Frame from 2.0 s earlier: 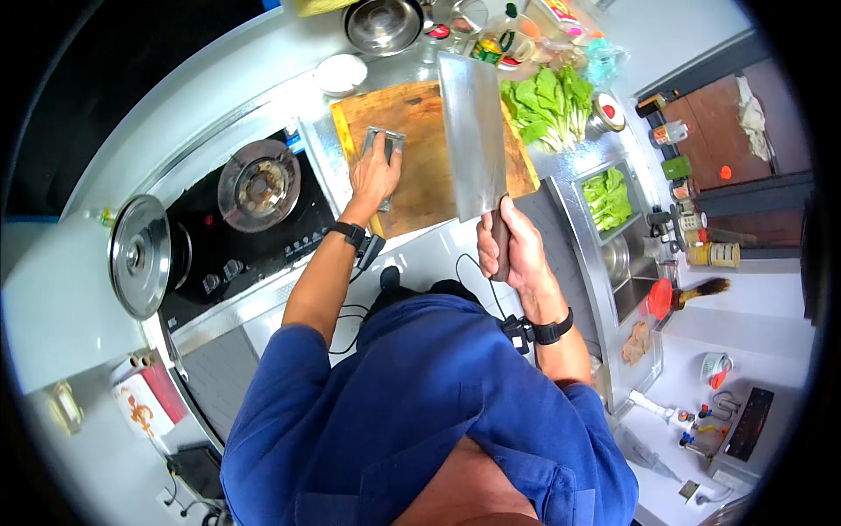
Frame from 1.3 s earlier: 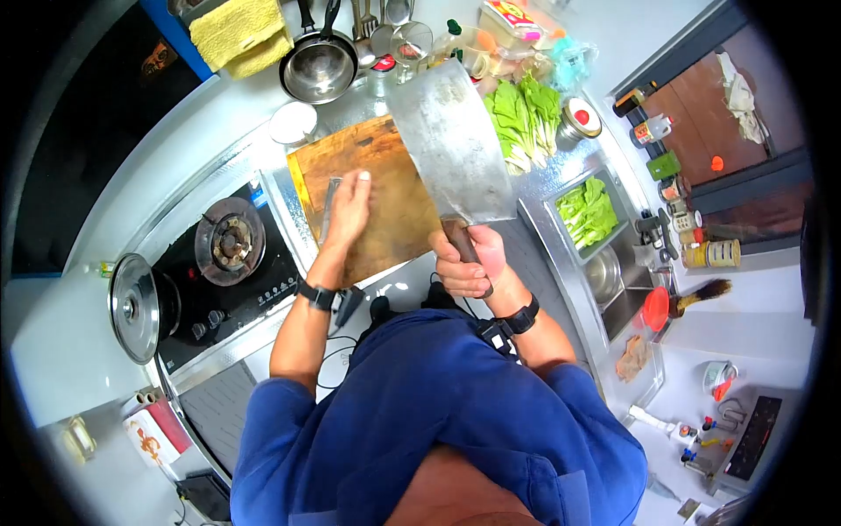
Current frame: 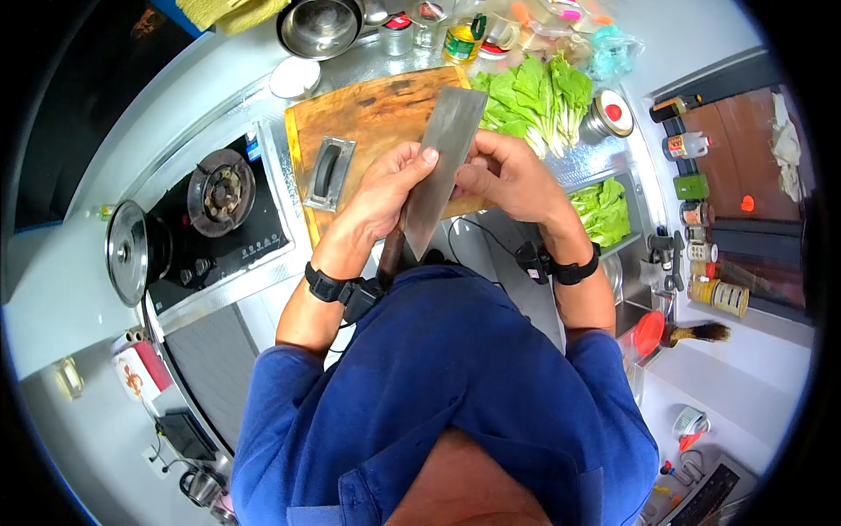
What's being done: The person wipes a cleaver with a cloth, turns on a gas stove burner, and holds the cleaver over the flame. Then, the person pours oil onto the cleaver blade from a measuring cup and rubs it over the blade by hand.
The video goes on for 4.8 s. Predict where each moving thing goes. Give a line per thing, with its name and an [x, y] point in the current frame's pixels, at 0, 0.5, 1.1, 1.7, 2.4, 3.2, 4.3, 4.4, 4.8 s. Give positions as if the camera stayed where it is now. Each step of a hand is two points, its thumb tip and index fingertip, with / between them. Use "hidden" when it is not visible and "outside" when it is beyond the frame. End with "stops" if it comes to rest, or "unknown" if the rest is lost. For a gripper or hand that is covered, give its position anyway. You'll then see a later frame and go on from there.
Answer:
steel cleaver with wooden handle: [439, 178] [424, 171] [500, 160] [608, 392] [592, 456] [587, 463] [646, 450] [663, 457] [666, 408]
beige cloth: [613, 377] [613, 377] [613, 377] [613, 377] [614, 380] [616, 374] [660, 368] [655, 377] [657, 383]
left hand: [432, 145]/[444, 157] [420, 151]/[435, 160] [513, 151]/[521, 165] [594, 326]/[585, 333] [622, 385]/[628, 371] [628, 375]/[633, 368] [671, 362]/[679, 375] [668, 368]/[674, 383] [666, 419]/[675, 412]
right hand: [452, 173]/[457, 174] [438, 171]/[446, 175] [496, 249]/[483, 250] [580, 405]/[569, 400] [563, 471]/[561, 474] [558, 475]/[560, 475] [608, 469]/[610, 465] [626, 476]/[626, 469] [641, 434]/[630, 434]

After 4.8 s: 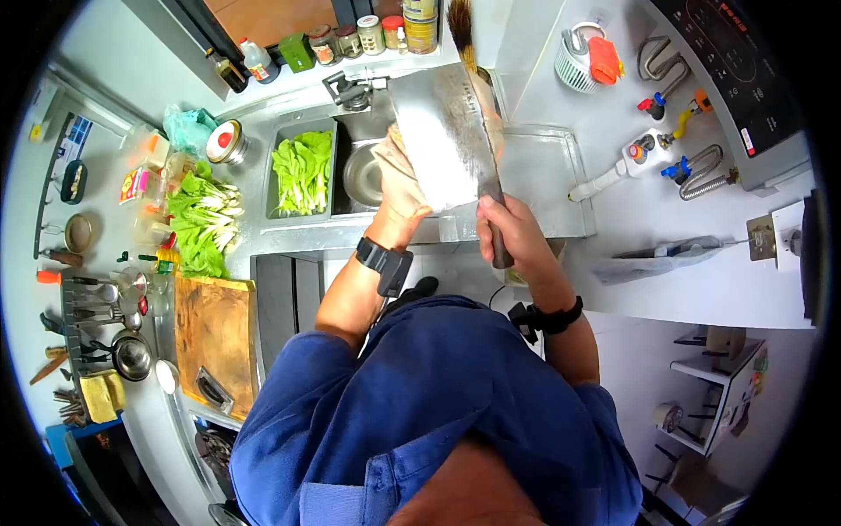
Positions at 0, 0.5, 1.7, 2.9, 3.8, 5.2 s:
steel cleaver with wooden handle: [449, 145] [498, 198] [491, 118] [528, 130] [549, 132] [553, 135]
beige cloth: [405, 164] [424, 104] [477, 171] [505, 177] [511, 187] [462, 180]
left hand: [458, 151]/[457, 128] [449, 127]/[432, 80] [462, 138]/[484, 143] [491, 141]/[517, 145] [497, 144]/[525, 148] [467, 198]/[478, 168]
right hand: [485, 198]/[481, 219] [541, 254]/[538, 263] [506, 208]/[514, 177] [534, 228]/[543, 189] [535, 222]/[552, 202] [551, 229]/[546, 221]

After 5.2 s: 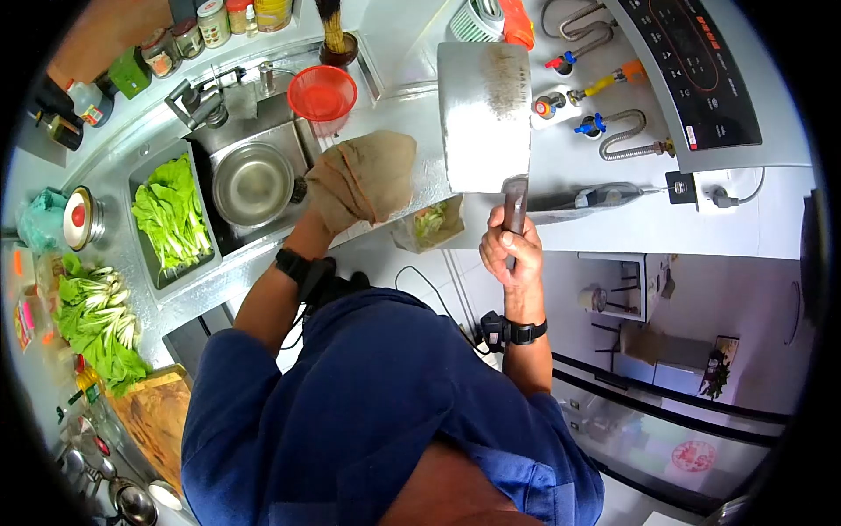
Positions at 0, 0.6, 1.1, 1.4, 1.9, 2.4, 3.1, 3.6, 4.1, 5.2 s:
steel cleaver with wooden handle: [488, 128] [503, 138] [371, 180] [310, 326] [258, 451] [213, 487] [191, 501] [180, 505] [190, 517] outside
beige cloth: [364, 178] [383, 169] [383, 169] [383, 169] [383, 169] [383, 169] [383, 169] hidden hidden hidden
left hand: [381, 201]/[380, 161] [329, 162]/[336, 166] [265, 269]/[289, 241] [296, 389]/[295, 341] [263, 464]/[262, 446] [215, 488]/[222, 477] [200, 504]/[209, 493] [254, 514]/[251, 501] [261, 520]/[255, 508] outside/[245, 525]
right hand: [505, 235]/[493, 223] [520, 268]/[503, 248] [467, 295]/[441, 272] [437, 345]/[412, 332] [373, 435]/[352, 423] [289, 489]/[279, 479] [230, 489]/[227, 483] [205, 480]/[202, 474] [221, 490]/[206, 487] [259, 518]/[250, 521]

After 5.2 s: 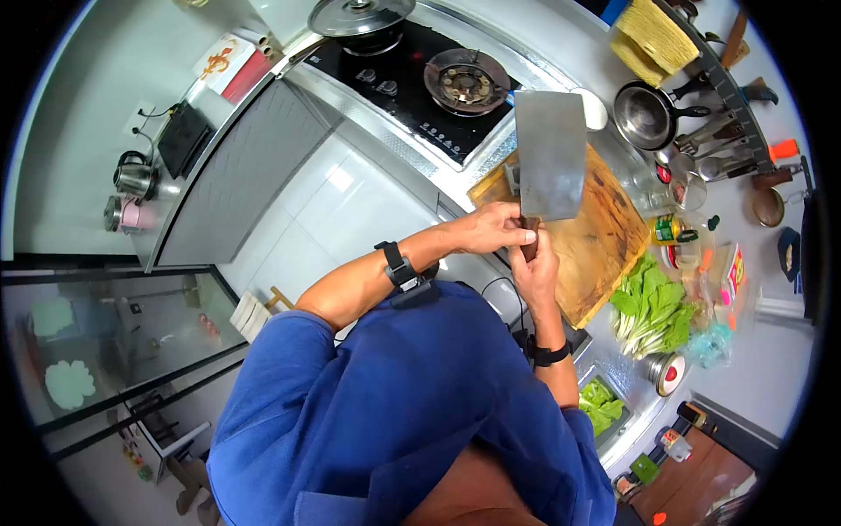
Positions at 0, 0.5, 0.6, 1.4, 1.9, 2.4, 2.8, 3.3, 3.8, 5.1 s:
steel cleaver with wooden handle: [548, 160] [524, 178] [520, 172] [499, 122] [501, 115] [503, 116] [503, 118] [504, 120] [479, 77] [464, 87]
left hand: [532, 235]/[537, 226] [381, 120]/[383, 113] [379, 103]/[383, 92] [389, 96]/[402, 89] [393, 98]/[398, 89] stops
right hand: [514, 243]/[526, 229] [509, 251]/[518, 247] [498, 243]/[508, 239] [465, 179]/[475, 181] [469, 172]/[480, 172] [471, 172]/[480, 174] [472, 173]/[482, 174] [473, 176]/[481, 177] [462, 121]/[475, 126] [448, 130]/[459, 133]

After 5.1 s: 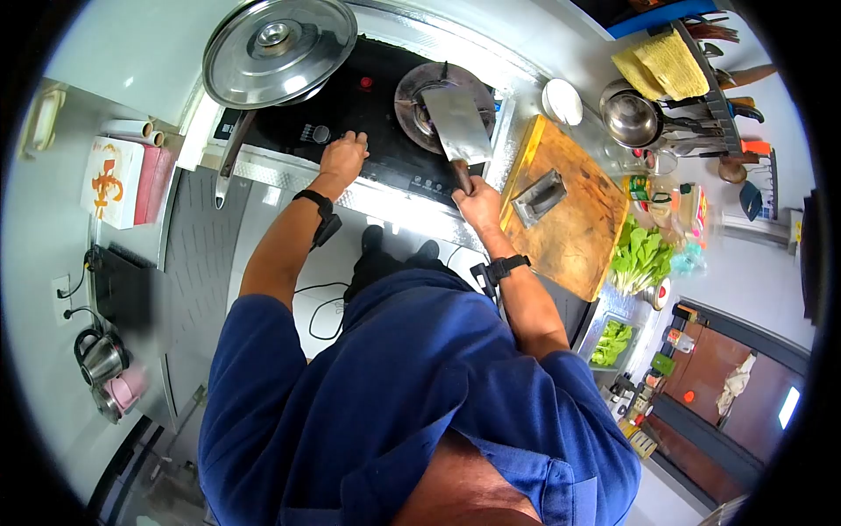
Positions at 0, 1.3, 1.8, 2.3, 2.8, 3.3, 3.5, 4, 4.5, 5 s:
steel cleaver with wooden handle: [457, 128] [513, 105] [476, 103] [452, 116] [451, 120] [447, 125] [454, 108] [464, 113] [491, 155] [511, 180]
right hand: [459, 191]/[466, 187] [506, 186]/[509, 180] [502, 172]/[497, 178] [456, 175]/[465, 180] [457, 181]/[465, 182] [457, 186]/[466, 186] [456, 166]/[463, 168] [458, 170]/[463, 173] [489, 218]/[493, 221] [505, 243]/[507, 245]

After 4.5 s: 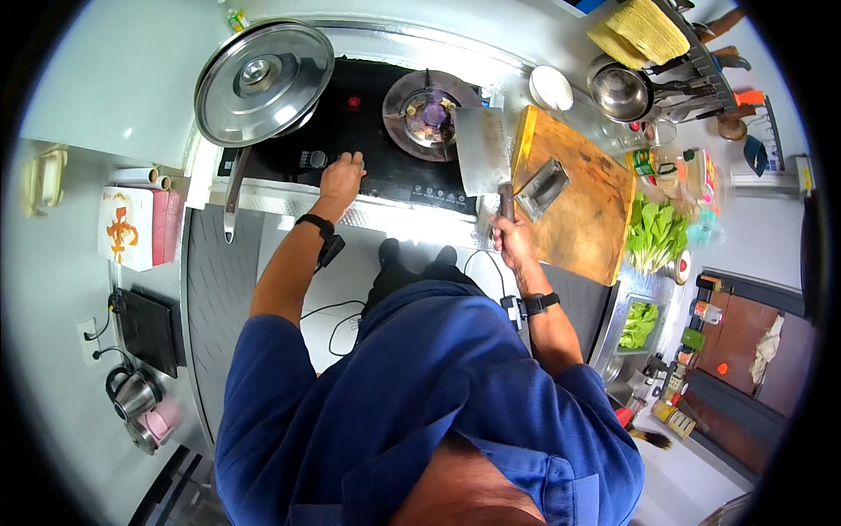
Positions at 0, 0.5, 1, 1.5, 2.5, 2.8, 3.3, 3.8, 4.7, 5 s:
steel cleaver with wooden handle: [484, 154] [508, 176] [540, 191] [641, 247] [649, 332] [657, 308] [666, 271] [671, 267] [673, 262] [660, 246]
left hand: [364, 172]/[358, 159] [355, 169]/[366, 159] [357, 174]/[362, 144] [419, 235]/[420, 227] [646, 357]/[649, 339] [655, 315]/[656, 304] [665, 299]/[658, 300] [658, 269]/[649, 260] [678, 228]/[664, 218] [677, 194]/[667, 201]
right hand: [492, 217]/[496, 219] [510, 240]/[513, 241] [535, 259]/[538, 263] [601, 328]/[600, 332] [628, 393]/[641, 388] [640, 376]/[652, 370] [653, 340]/[666, 331] [670, 324]/[680, 315] [674, 312]/[683, 303] [672, 310]/[681, 299]

